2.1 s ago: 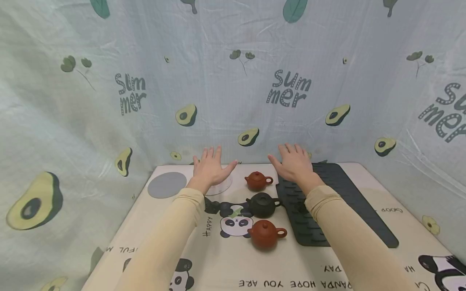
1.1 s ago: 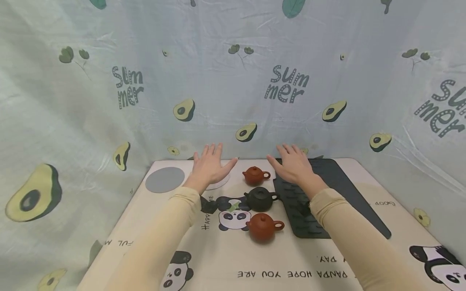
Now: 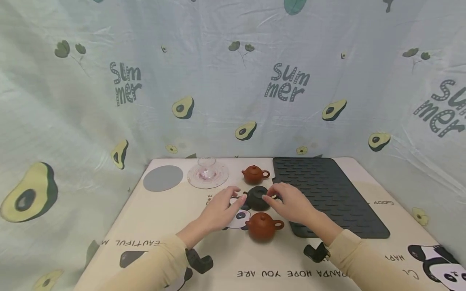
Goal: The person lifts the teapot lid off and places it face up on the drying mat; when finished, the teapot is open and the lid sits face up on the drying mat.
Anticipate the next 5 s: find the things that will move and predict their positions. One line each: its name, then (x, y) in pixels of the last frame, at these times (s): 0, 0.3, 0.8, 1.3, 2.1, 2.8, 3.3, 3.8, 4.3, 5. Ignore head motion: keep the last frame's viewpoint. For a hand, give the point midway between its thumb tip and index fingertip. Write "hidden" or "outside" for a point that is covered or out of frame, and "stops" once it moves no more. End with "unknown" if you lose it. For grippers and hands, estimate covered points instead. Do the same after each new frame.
red clay teapot lid: (263, 218) (263, 218) (263, 218) (263, 217) (262, 215) (270, 210) (272, 209) (277, 206) (282, 207) (295, 205)
left hand: (240, 193) (246, 215) (245, 224) stops
right hand: (263, 199) (258, 210) (258, 218) (258, 218) (263, 210) (268, 200) (268, 199) (265, 205) (270, 207) (282, 204)

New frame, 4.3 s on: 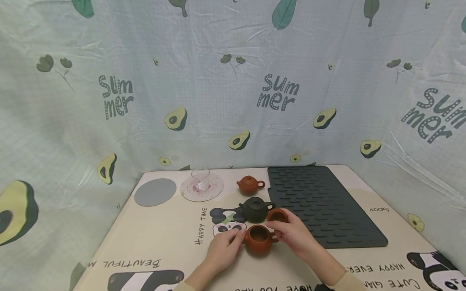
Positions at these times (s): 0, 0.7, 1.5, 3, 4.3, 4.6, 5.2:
red clay teapot lid: (277, 217) (291, 215) (302, 211) (324, 208) (335, 209) (336, 208) (343, 207)
right hand: (265, 218) (277, 214) (288, 210) (316, 205) (332, 207) (333, 205) (340, 206)

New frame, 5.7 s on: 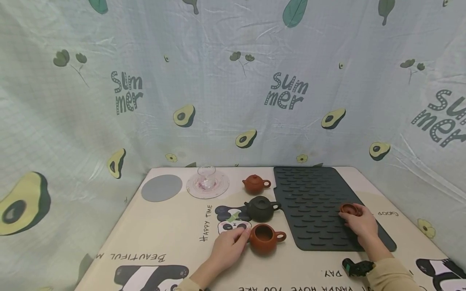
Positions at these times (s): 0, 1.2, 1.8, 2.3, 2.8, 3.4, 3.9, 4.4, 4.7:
left hand: (245, 237) (244, 237) (244, 236) (245, 234) (245, 234) (243, 222) (241, 202) stops
right hand: (347, 209) (350, 201) (317, 179) (288, 175) (268, 185) (257, 200) stops

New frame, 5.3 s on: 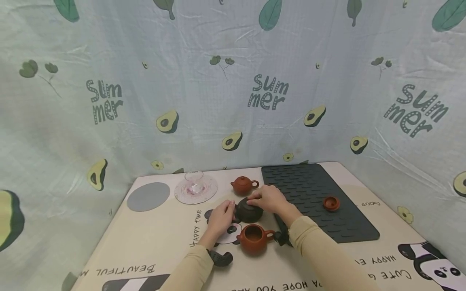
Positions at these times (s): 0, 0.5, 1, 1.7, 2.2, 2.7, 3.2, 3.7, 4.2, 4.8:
black teapot lid: (250, 204) (250, 204) (249, 203) (252, 200) (251, 199) (251, 197) (252, 196) (254, 188) (257, 188) (268, 186)
right hand: (244, 202) (244, 202) (244, 202) (247, 199) (246, 198) (248, 194) (249, 190) (251, 186) (253, 180) (262, 185)

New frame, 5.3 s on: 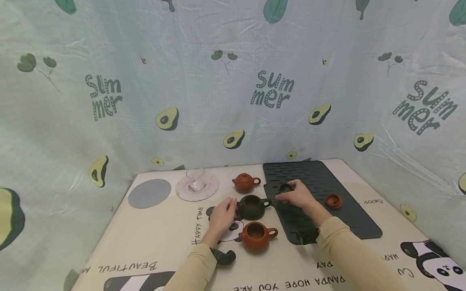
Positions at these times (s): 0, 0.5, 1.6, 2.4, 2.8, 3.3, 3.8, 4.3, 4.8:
black teapot lid: (285, 189) (300, 193) (305, 195) stops
left hand: (233, 203) (233, 203) (233, 203) (230, 197) (231, 189) (231, 184) stops
right hand: (279, 190) (296, 195) (301, 195) (274, 177) (247, 178) (239, 177) stops

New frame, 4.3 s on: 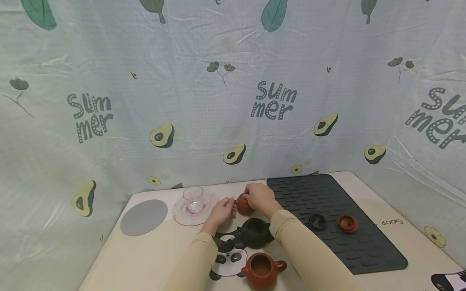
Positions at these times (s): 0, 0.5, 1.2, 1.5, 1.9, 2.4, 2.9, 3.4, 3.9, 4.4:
red clay teapot lid: (245, 196) (245, 196) (247, 193) (250, 192) (254, 191) (255, 190) (261, 194) (267, 195) (274, 191) (276, 196)
right hand: (242, 196) (243, 197) (247, 188) (250, 189) (254, 188) (254, 188) (260, 186) (261, 188) (264, 191) (269, 198)

